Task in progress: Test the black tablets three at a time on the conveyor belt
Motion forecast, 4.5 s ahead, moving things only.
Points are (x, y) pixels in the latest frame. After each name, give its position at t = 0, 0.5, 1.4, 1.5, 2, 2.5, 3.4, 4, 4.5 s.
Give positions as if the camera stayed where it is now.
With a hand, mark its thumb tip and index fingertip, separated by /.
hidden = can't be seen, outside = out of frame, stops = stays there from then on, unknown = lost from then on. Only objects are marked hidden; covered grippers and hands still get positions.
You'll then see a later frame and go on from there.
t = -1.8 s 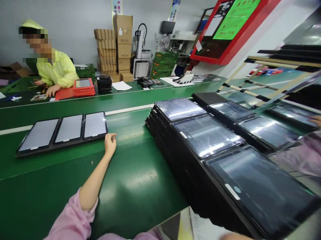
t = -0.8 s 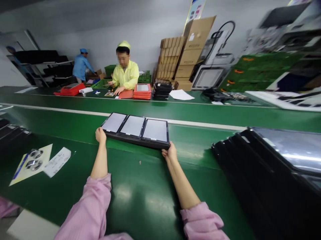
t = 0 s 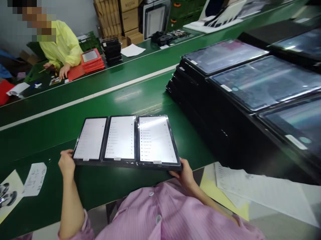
black tray holding three tablets: (121, 140) (128, 152) stops
left hand: (63, 153)/(73, 152) (94, 174)/(93, 165) (102, 166)/(80, 161) (101, 167)/(80, 162) (120, 168)/(116, 159) (94, 172)/(78, 167) (127, 162)/(114, 151) (126, 163)/(112, 149) (88, 169)/(77, 162)
right hand: (177, 155)/(176, 167) (165, 164)/(157, 151) (178, 151)/(167, 141) (177, 151)/(167, 142) (162, 154)/(154, 148) (169, 147)/(163, 142) (166, 145)/(168, 135) (172, 144)/(173, 134) (169, 143)/(172, 133)

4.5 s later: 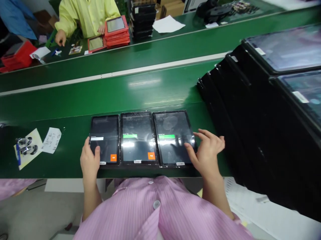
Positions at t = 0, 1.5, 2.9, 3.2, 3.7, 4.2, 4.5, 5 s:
left hand: (97, 146)/(88, 137) (107, 140)/(107, 128) (121, 109)/(122, 110) (120, 105)/(117, 110) (149, 110)/(142, 114) unknown
right hand: (186, 143)/(192, 133) (171, 126)/(170, 121) (208, 98)/(191, 97) (200, 101)/(181, 105) (186, 105)/(179, 109) (188, 102)/(181, 113) (197, 100)/(179, 110) (177, 111)/(178, 113)

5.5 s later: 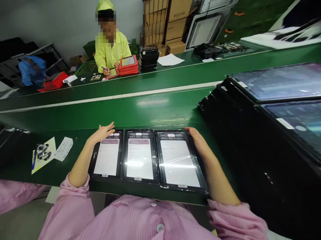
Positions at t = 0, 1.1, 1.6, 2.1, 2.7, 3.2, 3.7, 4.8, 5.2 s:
left hand: (114, 131)/(115, 123) (111, 160)/(116, 150) (115, 151)/(117, 143) (123, 133)/(124, 128) (122, 140)/(122, 132) (122, 138)/(123, 133) (133, 133)/(135, 127) (148, 146)/(153, 139) (147, 146)/(157, 135)
right hand: (187, 130)/(182, 131) (160, 163)/(159, 148) (160, 163)/(161, 149) (197, 153)/(196, 147) (192, 149)/(192, 146) (191, 148)/(190, 143) (191, 147)/(191, 140) stops

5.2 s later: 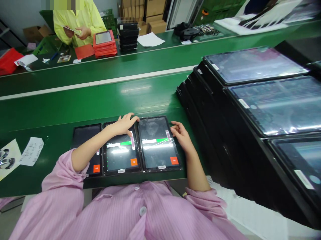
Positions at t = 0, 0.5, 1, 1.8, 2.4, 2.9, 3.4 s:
left hand: (130, 134)/(139, 123) (163, 128)/(176, 132) (81, 140)/(79, 132) (76, 166)/(73, 160) (108, 168)/(107, 157) (111, 179)/(111, 163) (100, 133)/(99, 126)
right hand: (171, 128)/(171, 123) (171, 129)/(172, 124) (172, 129)/(172, 124) (144, 172)/(143, 160) (157, 168)/(151, 158) (154, 169)/(150, 163) (173, 124)/(172, 119)

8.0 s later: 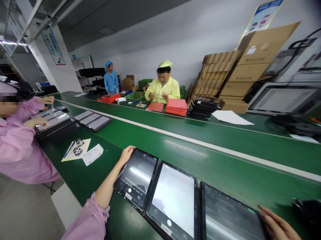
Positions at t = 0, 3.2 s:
left hand: (132, 149)/(135, 149) (232, 209)/(235, 211)
right hand: (264, 212)/(253, 204) outside

